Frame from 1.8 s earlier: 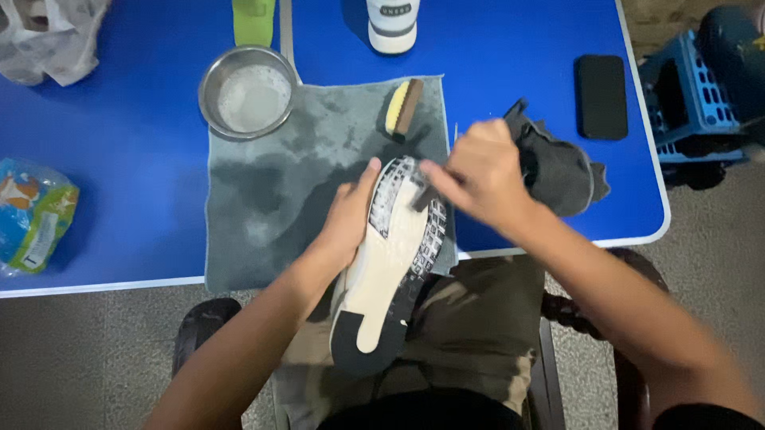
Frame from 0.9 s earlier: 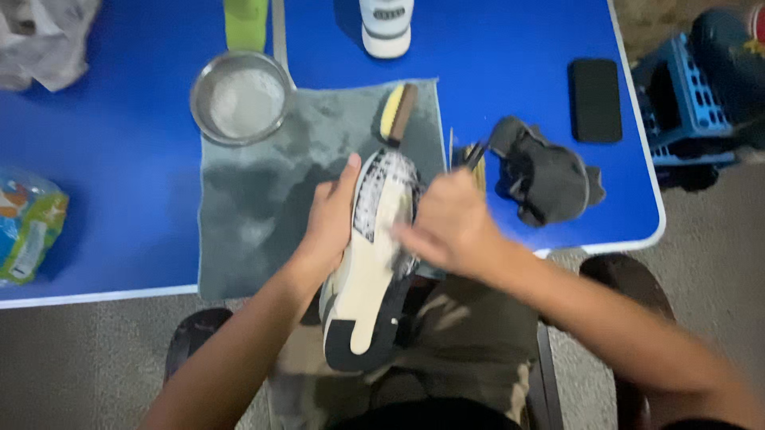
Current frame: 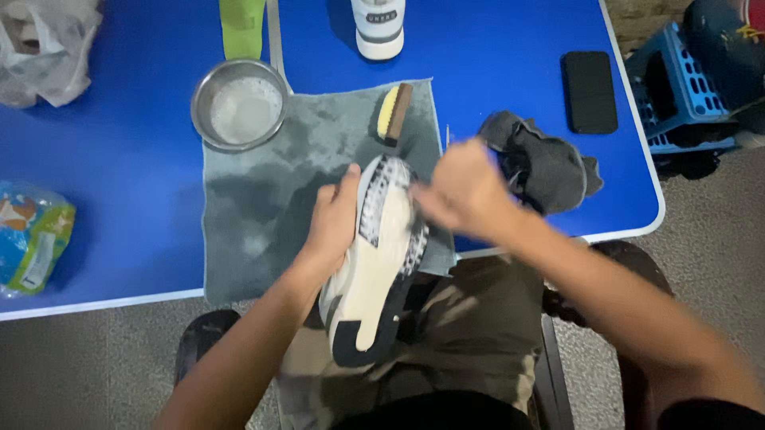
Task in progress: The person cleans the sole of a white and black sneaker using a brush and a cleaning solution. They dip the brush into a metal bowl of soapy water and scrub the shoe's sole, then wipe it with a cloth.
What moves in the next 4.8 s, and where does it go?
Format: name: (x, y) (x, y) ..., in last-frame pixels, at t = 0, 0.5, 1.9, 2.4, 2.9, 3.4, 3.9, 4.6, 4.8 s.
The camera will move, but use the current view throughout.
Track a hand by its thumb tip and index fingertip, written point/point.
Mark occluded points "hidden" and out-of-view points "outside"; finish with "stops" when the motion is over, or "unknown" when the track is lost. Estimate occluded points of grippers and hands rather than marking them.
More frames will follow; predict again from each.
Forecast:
white sneaker with black and cream sole: (375, 259) (374, 258) (379, 253) (375, 244) (368, 242) (374, 260) (371, 261) (374, 256) (374, 249)
thin black scrubbing brush: (454, 185) (437, 206) (431, 205) (444, 184) (439, 190) (445, 185) (428, 207) (425, 225) (426, 222)
left hand: (355, 165)/(353, 192) (346, 161)/(349, 186) (345, 160)/(349, 189) (344, 161)/(345, 185) (342, 158)/(349, 193) (356, 164)/(358, 211) (362, 164)/(361, 212) (348, 158)/(350, 206) (346, 154)/(352, 205)
right hand: (410, 196)/(444, 215) (393, 208)/(419, 224) (408, 204)/(414, 211) (419, 192)/(419, 197) (421, 198)/(434, 209) (422, 189)/(422, 193) (401, 218)/(413, 232) (390, 223)/(408, 234) (402, 212)/(416, 228)

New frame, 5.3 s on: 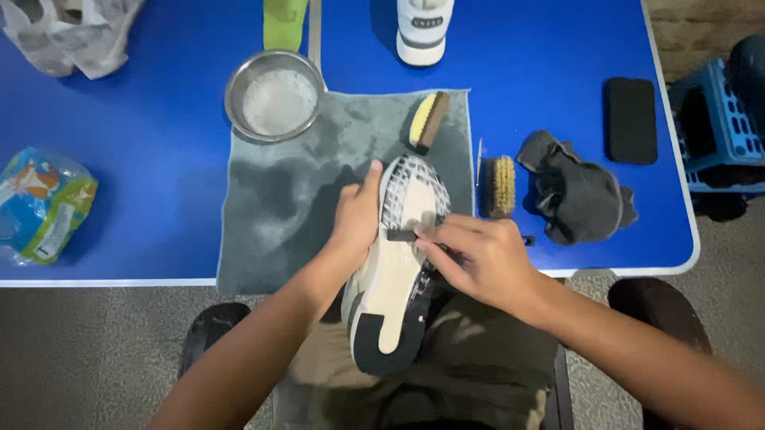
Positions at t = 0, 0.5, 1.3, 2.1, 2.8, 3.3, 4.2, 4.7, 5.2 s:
white sneaker with black and cream sole: (397, 263) (381, 288) (384, 289) (389, 286) (393, 286) (397, 282) (402, 281) stops
thin black scrubbing brush: (459, 239) (463, 222) (454, 203) (458, 201) (486, 183) (488, 192) (497, 182) (494, 193) (490, 213)
left hand: (377, 158)/(386, 198) (418, 191)/(413, 224) (414, 195)/(408, 230) (415, 196)/(409, 234) (420, 195)/(408, 237) (416, 192)/(403, 235) (421, 195)/(406, 237) (414, 195)/(403, 238) (411, 194)/(399, 238)
right hand: (423, 229)/(436, 246) (435, 220)/(446, 231) (426, 224)/(443, 212) (425, 221)/(449, 210) (437, 219)/(468, 203) (433, 220)/(463, 202) (436, 216)/(469, 196) (435, 220)/(468, 201) (429, 224)/(466, 220)

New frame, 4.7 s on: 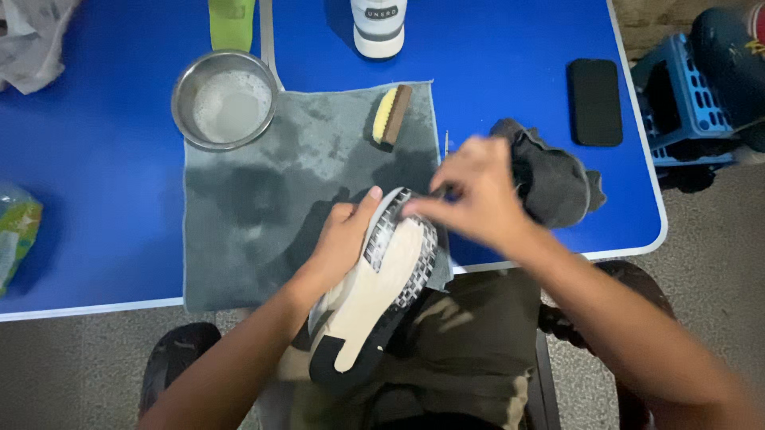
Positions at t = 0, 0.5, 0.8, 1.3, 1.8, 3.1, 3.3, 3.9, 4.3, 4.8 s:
white sneaker with black and cream sole: (374, 284) (373, 286) (378, 285) (373, 275) (378, 278) (366, 298) (356, 287) (346, 293) (340, 305) (349, 310)
thin black scrubbing brush: (457, 189) (452, 211) (458, 195) (453, 212) (459, 202) (476, 183) (476, 186) (473, 188) (467, 203) (475, 187)
left hand: (378, 193)/(371, 240) (375, 193)/(366, 240) (372, 194)/(364, 241) (357, 183)/(359, 236) (353, 187)/(357, 239) (360, 191)/(352, 245) (342, 178)/(341, 239) (362, 184)/(352, 234) (370, 188)/(360, 219) (381, 198)/(371, 224)
right hand: (398, 221)/(432, 198) (390, 227)/(429, 220) (398, 222)/(433, 211) (390, 231)/(431, 224) (397, 223)/(433, 217) (433, 176)/(475, 196) (424, 196)/(467, 202) (420, 216)/(463, 207) (418, 230)/(462, 208) (432, 193)/(474, 205)

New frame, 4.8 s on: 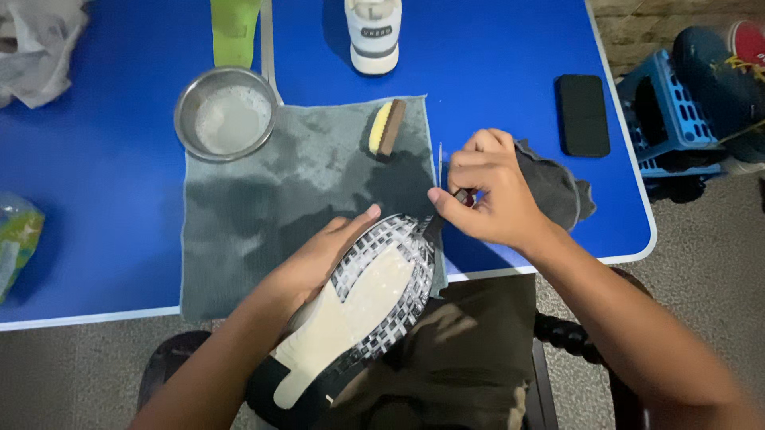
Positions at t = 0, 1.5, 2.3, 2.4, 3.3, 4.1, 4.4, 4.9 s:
white sneaker with black and cream sole: (344, 318) (346, 292) (348, 277) (342, 281) (346, 280) (342, 275) (343, 271) (350, 276)
thin black scrubbing brush: (464, 195) (452, 195) (448, 175) (433, 196) (441, 182) (450, 177) (453, 179) (421, 231)
left hand: (373, 206)/(366, 233) (362, 192)/(359, 212) (354, 183)/(349, 208) (353, 183)/(351, 209) (358, 186)/(356, 214) (355, 182)/(355, 205) (347, 177)/(356, 205) (349, 182)/(353, 207)
right hand: (422, 200)/(464, 212) (406, 199)/(445, 224) (405, 187)/(434, 207) (391, 199)/(425, 217) (394, 205)/(432, 215) (401, 194)/(439, 210) (402, 201)/(439, 215) (376, 238)/(411, 254)

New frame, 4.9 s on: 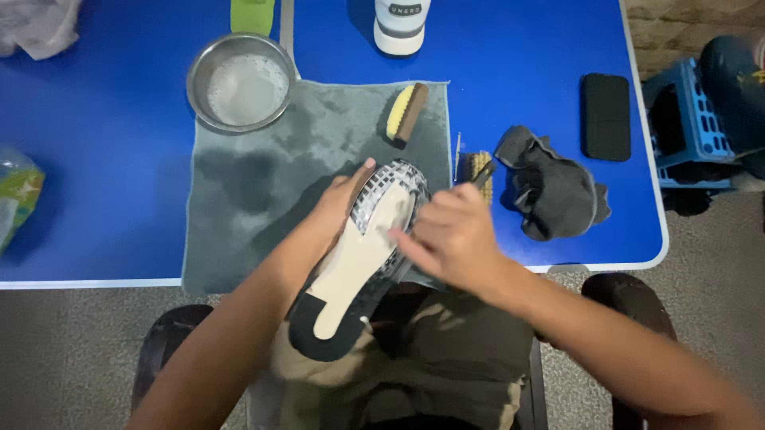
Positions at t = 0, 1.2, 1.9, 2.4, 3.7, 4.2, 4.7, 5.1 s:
white sneaker with black and cream sole: (360, 258) (370, 249) stops
thin black scrubbing brush: (442, 217) (462, 180) (455, 203) (454, 197) (425, 240) (438, 206) (427, 225) (467, 189)
left hand: (367, 161)/(366, 188) (355, 159)/(363, 194) (352, 159)/(367, 188) (347, 159)/(365, 189) (350, 159)/(361, 191) (341, 157)/(356, 188) (348, 154)/(358, 191) (341, 158)/(351, 188)
right hand: (396, 221)/(430, 240) (419, 183)/(448, 207) (403, 215)/(436, 232) (403, 199)/(438, 218) (372, 261)/(413, 265) (379, 233)/(422, 235) (376, 253)/(410, 253) (408, 201)/(448, 215)

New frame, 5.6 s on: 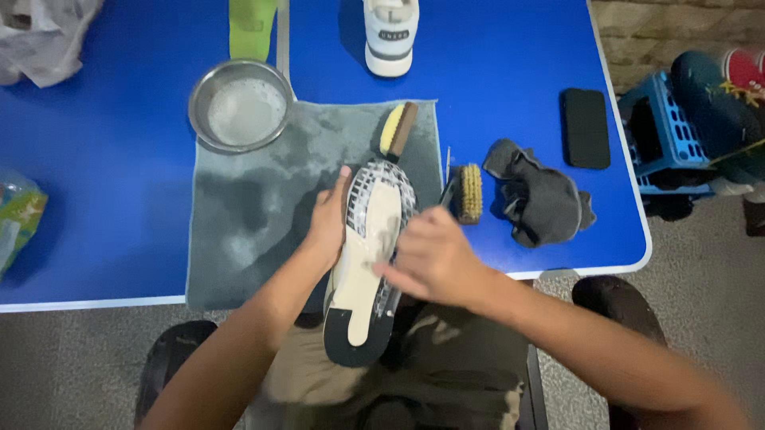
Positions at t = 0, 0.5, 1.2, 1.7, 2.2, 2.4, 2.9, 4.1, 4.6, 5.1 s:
thin black scrubbing brush: (423, 239) (444, 204) (439, 215) (441, 202) (427, 237) (434, 209) (429, 221) (425, 253) (418, 258) (449, 197)
left hand: (342, 170)/(346, 197) (343, 172)/(350, 200) (347, 170)/(359, 206) (353, 172)/(363, 208) (350, 170)/(356, 207) (354, 170)/(360, 208) (354, 172)/(360, 208) (357, 172)/(359, 215) (358, 174)/(364, 212) (367, 177)/(364, 218)
right hand: (385, 246)/(419, 260) (396, 220)/(426, 236) (395, 218)/(421, 233) (399, 223)/(409, 229) (389, 261)/(397, 263) (394, 220)/(404, 224) (387, 243)/(402, 246) (372, 274)/(391, 280) (370, 276)/(389, 280) (410, 197)/(429, 205)

